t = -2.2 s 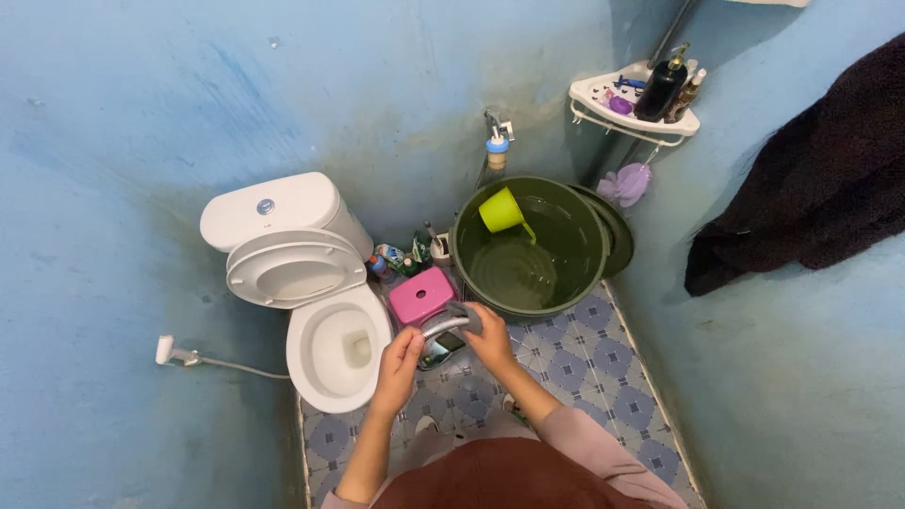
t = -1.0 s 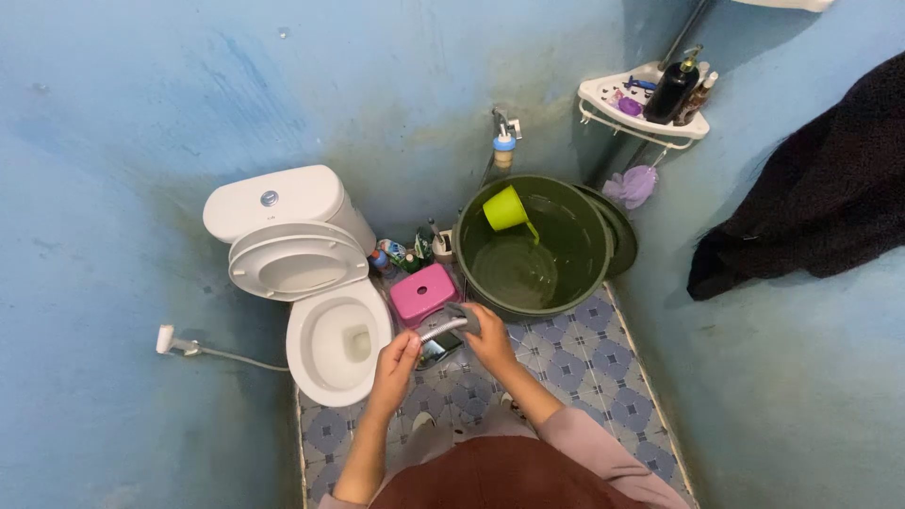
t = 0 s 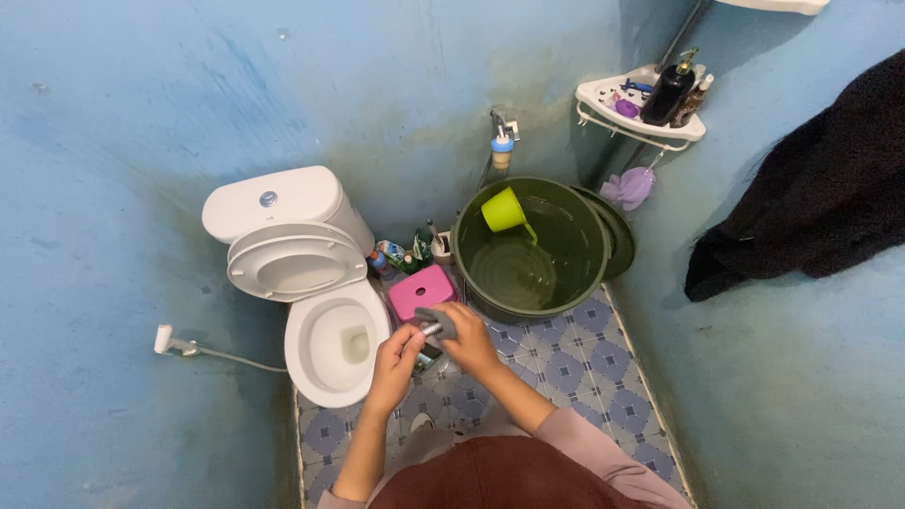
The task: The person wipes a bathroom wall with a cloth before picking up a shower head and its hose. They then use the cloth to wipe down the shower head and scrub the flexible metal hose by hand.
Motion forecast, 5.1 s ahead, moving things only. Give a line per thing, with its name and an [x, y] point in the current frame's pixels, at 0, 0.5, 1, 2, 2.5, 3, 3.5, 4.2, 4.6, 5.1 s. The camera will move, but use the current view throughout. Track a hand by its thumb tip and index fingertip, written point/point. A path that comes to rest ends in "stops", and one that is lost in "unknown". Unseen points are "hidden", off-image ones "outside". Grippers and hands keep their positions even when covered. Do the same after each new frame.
grey cloth: [438, 322] [435, 323] [444, 317] [456, 316] [444, 319] [436, 325] [444, 322] [433, 327] [454, 319] [452, 317]

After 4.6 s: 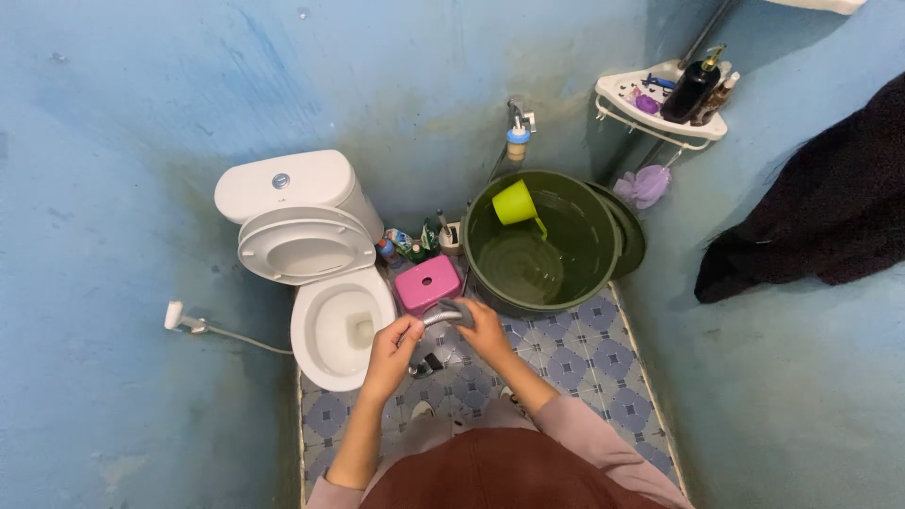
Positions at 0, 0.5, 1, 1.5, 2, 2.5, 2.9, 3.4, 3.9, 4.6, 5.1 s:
grey cloth: [458, 311] [455, 309] [449, 308] [437, 319] [452, 313] [460, 315] [425, 319] [450, 311] [453, 307] [455, 307] [440, 316]
right hand: [452, 326]/[452, 300] [455, 324]/[451, 295] [447, 324]/[443, 297] [441, 327]/[434, 301] [448, 327]/[446, 300] [459, 328]/[455, 303] [435, 330]/[425, 302] [446, 324]/[445, 299] [451, 322]/[448, 298] [453, 323]/[448, 297] [437, 327]/[432, 302]

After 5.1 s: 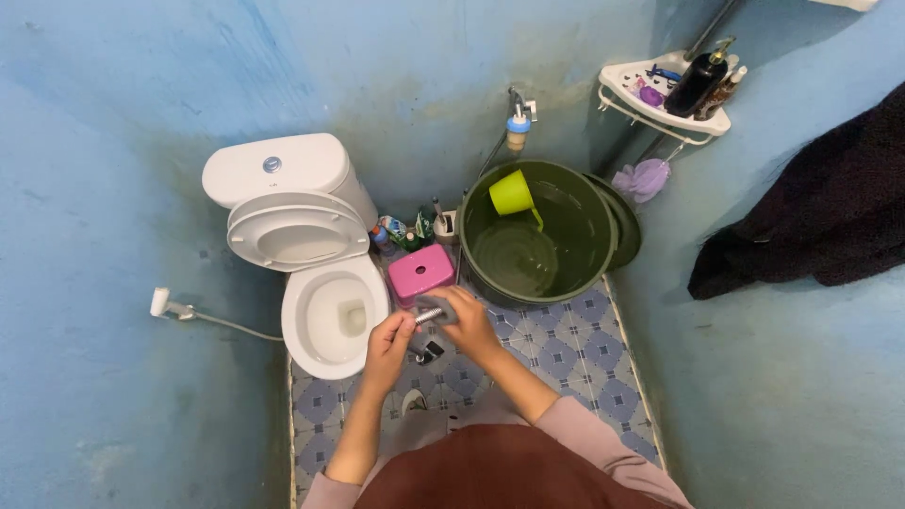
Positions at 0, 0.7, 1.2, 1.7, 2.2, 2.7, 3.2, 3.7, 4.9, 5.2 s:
grey cloth: [438, 308] [431, 303] [442, 300] [453, 299] [454, 294] [432, 301] [441, 297] [457, 291] stops
right hand: [435, 320]/[431, 294] [442, 315]/[430, 288] [443, 313]/[436, 287] [451, 314]/[446, 288] [451, 309]/[447, 283] [438, 308]/[428, 283] [442, 308]/[437, 281] [457, 304]/[451, 278] [460, 308]/[450, 284] [463, 312]/[452, 289]

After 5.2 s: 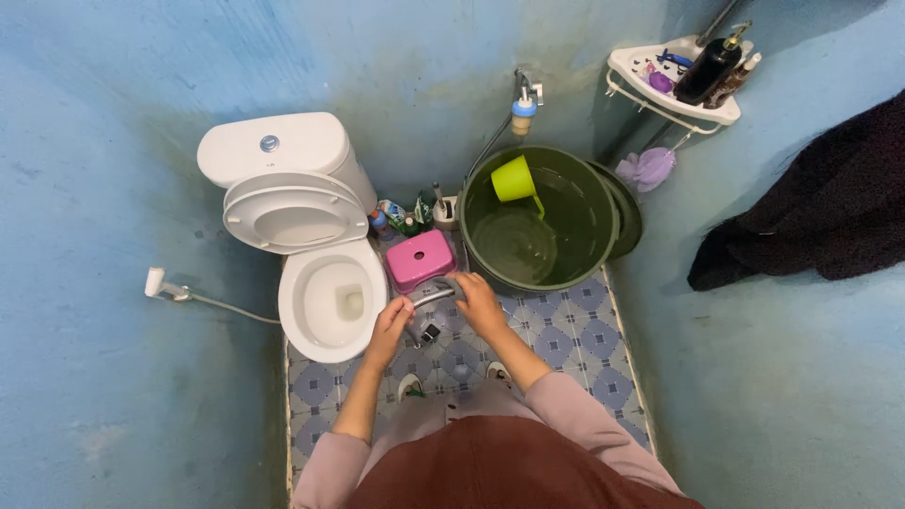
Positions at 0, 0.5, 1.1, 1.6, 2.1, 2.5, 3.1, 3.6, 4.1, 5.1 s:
grey cloth: [451, 286] [439, 302] [425, 315] [420, 315] [377, 319] [352, 316] [392, 324] [422, 319] [426, 318] [473, 301]
chrome shower head with flexible metal hose: [428, 298] [421, 315] [417, 323] [409, 325] [368, 338] [349, 336] [404, 341] [423, 344] [425, 333] [424, 307]
left hand: [409, 306]/[413, 314] [414, 325]/[409, 324] [421, 326]/[417, 318] [413, 329]/[410, 322] [378, 335]/[373, 333] [357, 333]/[358, 332] [390, 332]/[385, 316] [405, 327]/[403, 315] [415, 323]/[416, 306] [384, 318]/[381, 308]
right hand: [458, 301]/[448, 277] [446, 316]/[437, 293] [431, 333]/[422, 300] [432, 328]/[420, 301] [394, 320]/[374, 306] [356, 300]/[347, 301] [402, 336]/[393, 308] [436, 328]/[427, 307] [427, 334]/[426, 304] [479, 314]/[477, 291]

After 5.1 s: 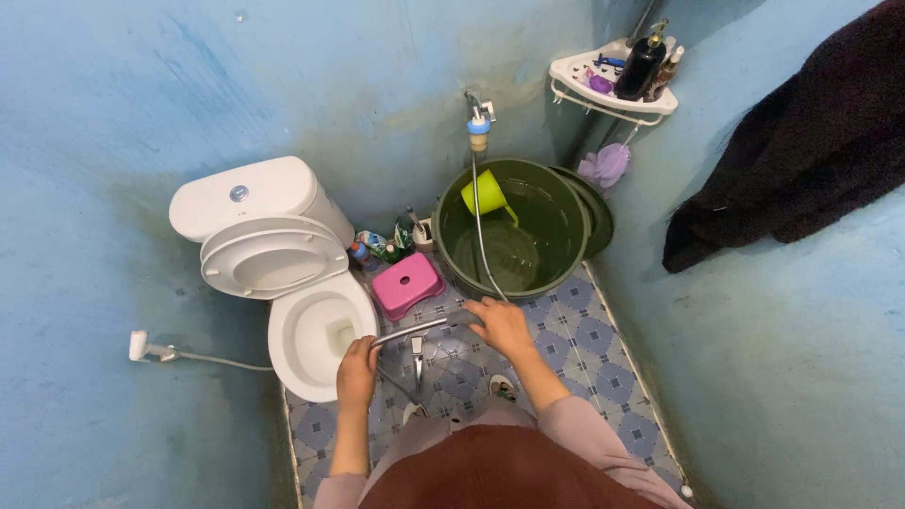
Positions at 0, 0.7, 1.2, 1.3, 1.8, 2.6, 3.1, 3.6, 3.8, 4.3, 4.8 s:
grey cloth: [461, 317] [416, 327] [452, 307] [463, 304] [430, 313] [449, 316] [438, 315] [430, 314] [465, 299] [423, 326] [467, 300]
chrome shower head with flexible metal hose: [414, 329] [409, 341] [409, 317] [412, 315] [403, 324] [420, 326] [413, 322] [412, 323] [428, 315] [407, 329] [427, 316]
left hand: [377, 347]/[373, 337] [399, 339]/[400, 321] [379, 331]/[379, 319] [372, 332]/[372, 320] [390, 334]/[387, 325] [414, 334]/[410, 328] [409, 332]/[406, 323] stops
right hand: [469, 329]/[464, 306] [427, 339]/[415, 317] [460, 319]/[452, 296] [469, 316]/[463, 293] [442, 325]/[433, 302] [456, 328]/[445, 305] [445, 329]/[432, 305] [445, 324]/[430, 302] [468, 314]/[457, 291] [434, 335]/[419, 307] [463, 313]/[458, 289]

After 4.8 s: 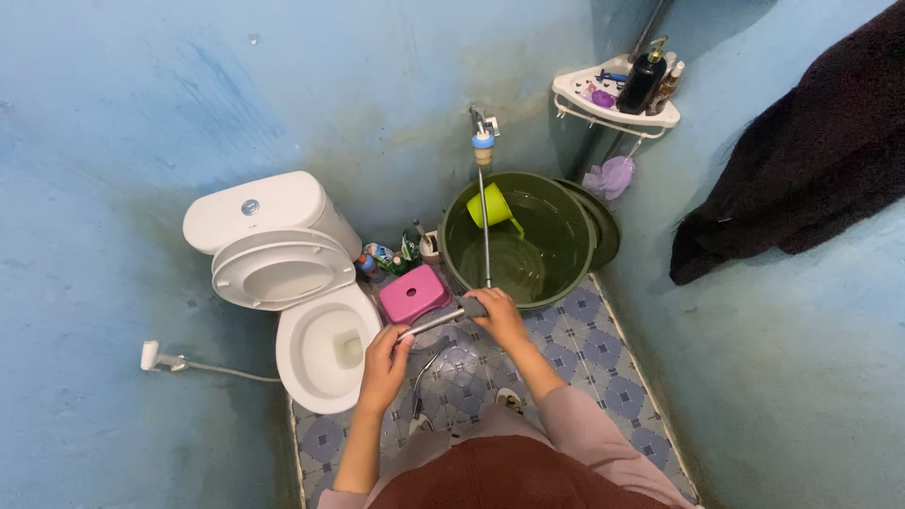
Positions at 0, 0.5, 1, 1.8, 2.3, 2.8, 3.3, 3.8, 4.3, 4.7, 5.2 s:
grey cloth: [472, 307] [427, 327] [450, 316] [458, 304] [433, 322] [459, 302] [450, 325] [468, 314] [458, 334] [474, 311] [451, 317]
chrome shower head with flexible metal hose: [433, 322] [410, 336] [425, 328] [430, 326] [418, 335] [435, 325] [438, 337] [453, 333] [444, 347] [455, 334] [439, 331]
left hand: [409, 337]/[409, 333] [411, 338]/[409, 332] [408, 339]/[407, 334] [412, 341]/[410, 335] [416, 340]/[413, 334] [420, 343]/[416, 339] [437, 343]/[433, 339] [439, 352]/[435, 348] [444, 354]/[439, 350] [445, 353]/[439, 350] [437, 342]/[433, 337]
right hand: [469, 320]/[463, 296] [437, 338]/[423, 311] [455, 329]/[446, 303] [465, 317]/[452, 293] [438, 330]/[425, 308] [463, 312]/[451, 291] [463, 330]/[442, 309] [479, 323]/[460, 303] [468, 340]/[447, 320] [482, 323]/[464, 303] [463, 320]/[442, 304]

